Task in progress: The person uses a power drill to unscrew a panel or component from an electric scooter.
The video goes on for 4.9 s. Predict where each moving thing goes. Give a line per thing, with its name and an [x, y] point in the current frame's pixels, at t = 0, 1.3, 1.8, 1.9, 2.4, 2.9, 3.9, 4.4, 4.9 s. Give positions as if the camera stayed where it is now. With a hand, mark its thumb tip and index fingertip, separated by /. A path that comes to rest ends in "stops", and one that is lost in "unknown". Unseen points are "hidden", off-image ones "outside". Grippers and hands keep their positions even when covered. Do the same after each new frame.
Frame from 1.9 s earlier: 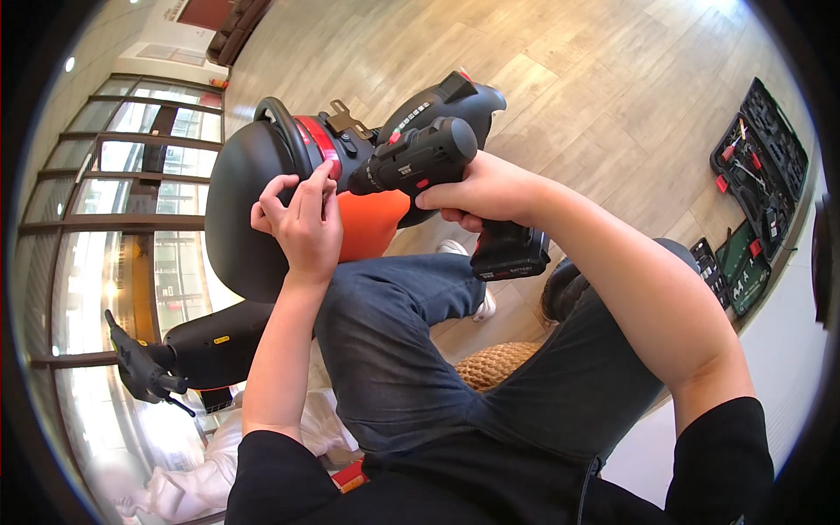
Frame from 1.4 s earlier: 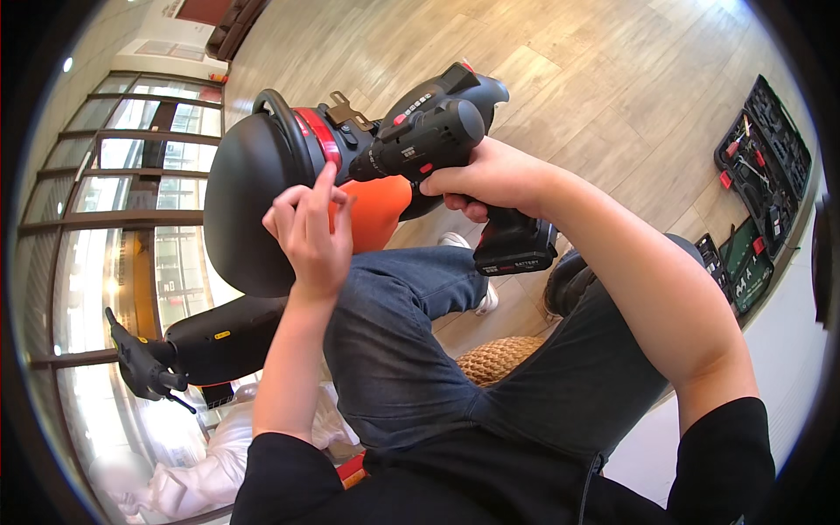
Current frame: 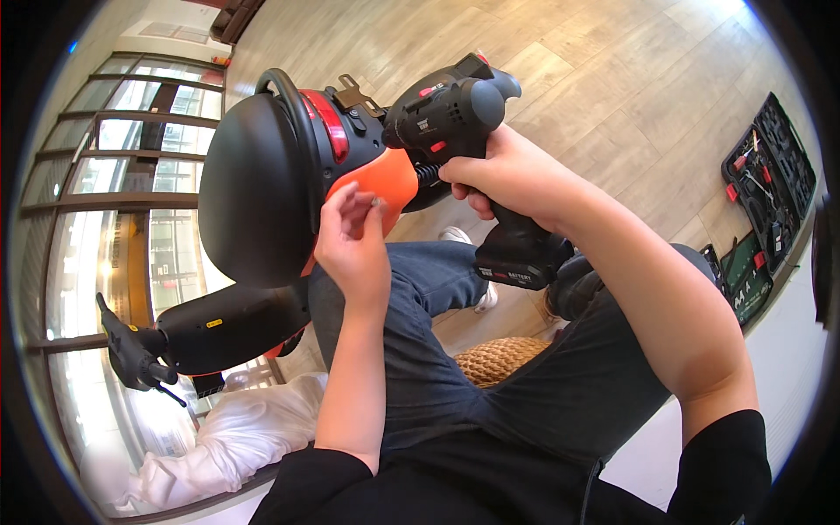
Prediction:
black cordless power drill: [450, 129] [472, 140] [473, 137] [472, 138] [476, 129] [472, 133] [472, 135] [445, 147] [434, 143]
small silver screw: hidden [390, 187] [387, 186] [386, 187] [383, 184] [386, 183] [381, 183] [348, 179] [333, 167]
left hand: [382, 203]/[360, 184] [390, 188]/[369, 174] [388, 188]/[365, 175] [387, 188]/[365, 175] [385, 185]/[364, 177] [388, 186]/[366, 175] [383, 188]/[369, 174] [351, 179]/[352, 170] [335, 166]/[339, 164]
right hand: [447, 174]/[447, 151] [486, 187]/[485, 182] [485, 183]/[488, 179] [486, 183]/[489, 179] [488, 178]/[493, 172] [486, 180]/[491, 176] [487, 184]/[497, 182] [452, 197]/[463, 197] [438, 191]/[450, 196]

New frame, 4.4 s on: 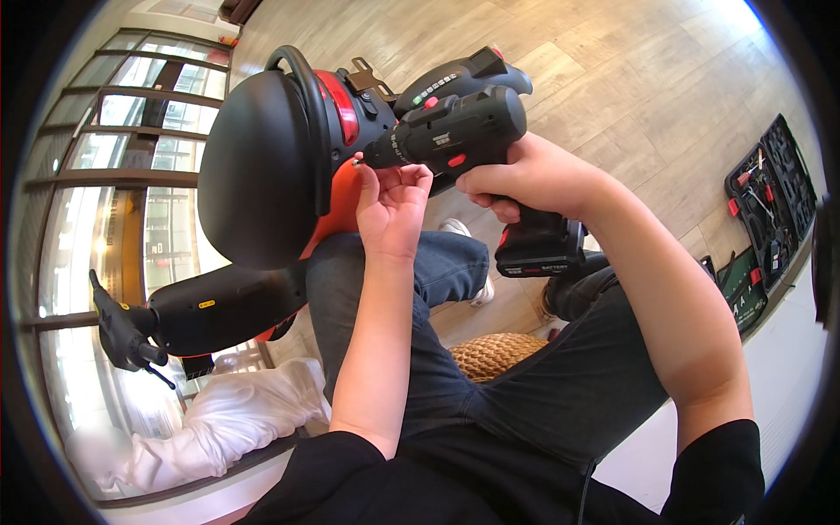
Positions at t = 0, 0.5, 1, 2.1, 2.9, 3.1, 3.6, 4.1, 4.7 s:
black cordless power drill: [459, 135] [448, 130] [443, 130] [413, 121] [421, 130] stops
small silver screw: [356, 161] [340, 148] [336, 152] hidden [332, 147] stops
left hand: [356, 163]/[358, 154] [341, 148]/[345, 146] [341, 153]/[341, 149] [298, 189]/[333, 180] [299, 191]/[332, 189] [300, 190]/[332, 189] [298, 190]/[333, 191] [300, 189]/[330, 200] [301, 189]/[330, 201]
right hand: [463, 186]/[474, 188] [449, 179]/[461, 185] [444, 182]/[454, 187] [422, 175]/[418, 172] [429, 184]/[422, 177] [428, 186]/[421, 178] [426, 186]/[429, 187] [426, 186]/[425, 185] [427, 186]/[423, 181]

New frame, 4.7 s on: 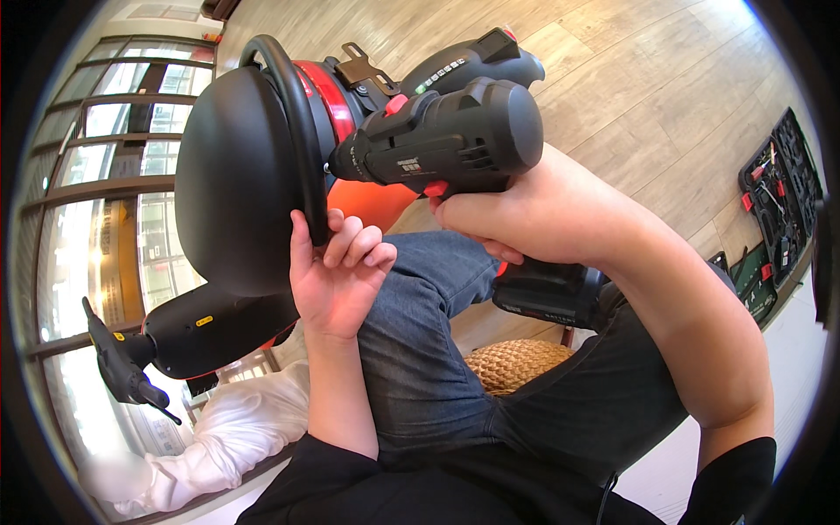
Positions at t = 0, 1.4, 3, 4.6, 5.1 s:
black cordless power drill: [446, 144] [442, 165] [440, 175] stops
right hand: [456, 215]/[446, 203] [453, 233]/[425, 200] [435, 235]/[423, 215] stops

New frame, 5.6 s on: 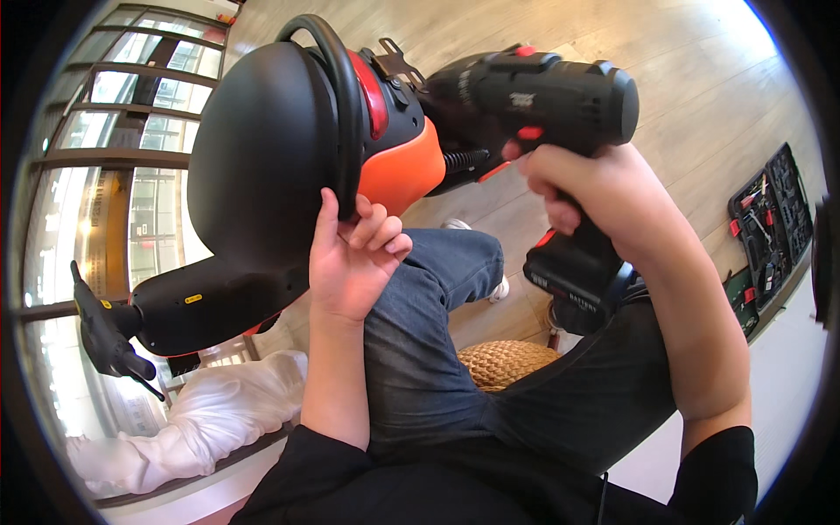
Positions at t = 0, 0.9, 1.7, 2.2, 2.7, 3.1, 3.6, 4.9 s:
black cordless power drill: [545, 108] [613, 72] [635, 81] [491, 257] [470, 255] [430, 241] [413, 231] [521, 250]
left hand: [323, 187]/[357, 215] [367, 145]/[340, 130] [416, 289]/[365, 247] [514, 378]/[495, 256] [475, 314]/[444, 224] [451, 305]/[447, 263] [442, 288]/[440, 251] [507, 310]/[477, 203]
right hand: [526, 177]/[512, 167] [583, 78]/[582, 91] [600, 85]/[606, 87] [479, 322]/[500, 235] [692, 237]/[701, 220] [613, 352]/[655, 303] outside [639, 312]/[701, 273]

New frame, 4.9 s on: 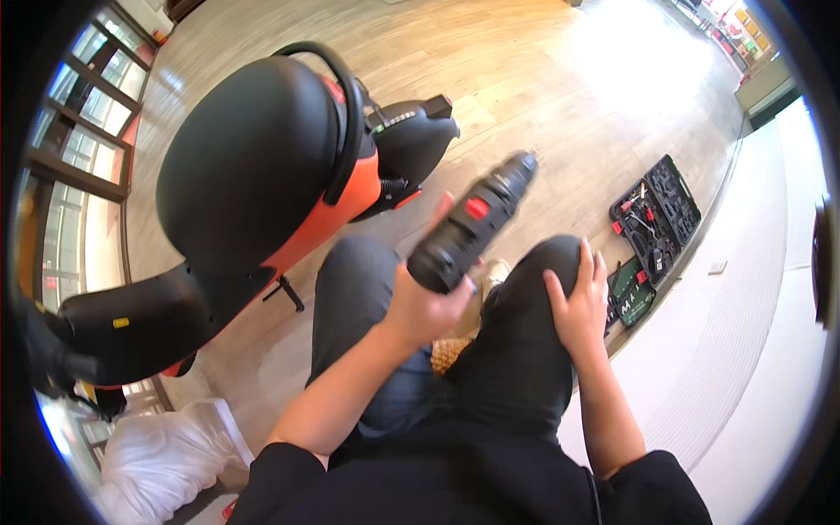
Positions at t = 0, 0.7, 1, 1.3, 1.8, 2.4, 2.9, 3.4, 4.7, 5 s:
black cordless power drill: [470, 226] [580, 140] [642, 39] outside hidden outside outside outside outside outside
round wicker chair with wooden backrest: [448, 356] [448, 356] [448, 356] [448, 356] [448, 356] [448, 356] [448, 356] [448, 453] [696, 105] [637, 26]
left hand: [461, 273]/[442, 195] [565, 185]/[549, 106] [639, 90]/outside [684, 10]/outside unknown
right hand: [549, 275]/[589, 242] [547, 268]/[562, 254] [560, 361]/[559, 330] [726, 55]/[656, 64] unknown

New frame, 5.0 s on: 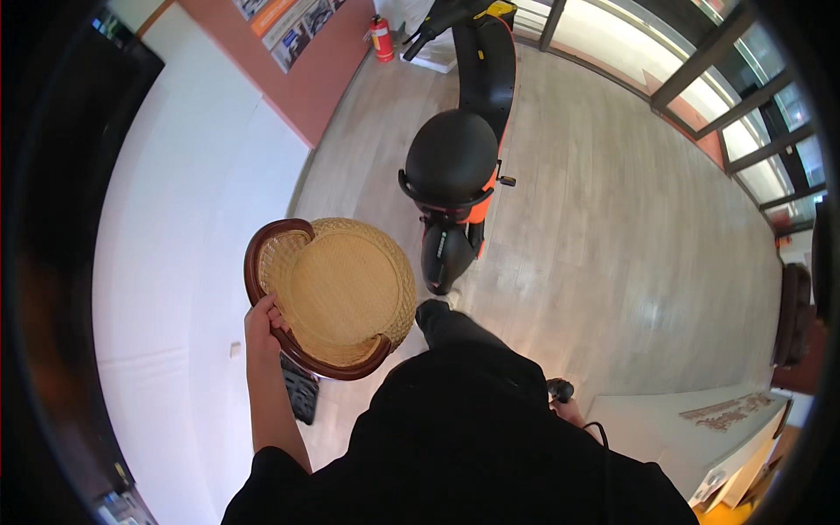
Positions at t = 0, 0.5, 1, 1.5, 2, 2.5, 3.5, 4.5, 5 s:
black cordless power drill: [560, 391] [619, 376] [679, 312] [678, 205] [677, 168] [668, 144] [658, 162] [627, 265] [516, 268]
round wicker chair with wooden backrest: [331, 297] [366, 397] [432, 408] [505, 355] [543, 335] [567, 340] [580, 323] stops
left hand: [269, 293]/[267, 304] [328, 419]/[330, 432] [414, 453]/[420, 465] [502, 390]/[510, 397] [567, 370]/[575, 373] [604, 370]/[610, 366] [630, 325]/[624, 336] [607, 374]/[602, 385] [539, 317]/[532, 324]
right hand: [549, 404]/[552, 405] [612, 389]/[613, 387] [680, 322]/[679, 318] [685, 218]/[681, 214] [687, 177]/[682, 173] [678, 152]/[674, 148] [668, 174]/[661, 164] [646, 266]/[615, 253] [529, 280]/[527, 274]

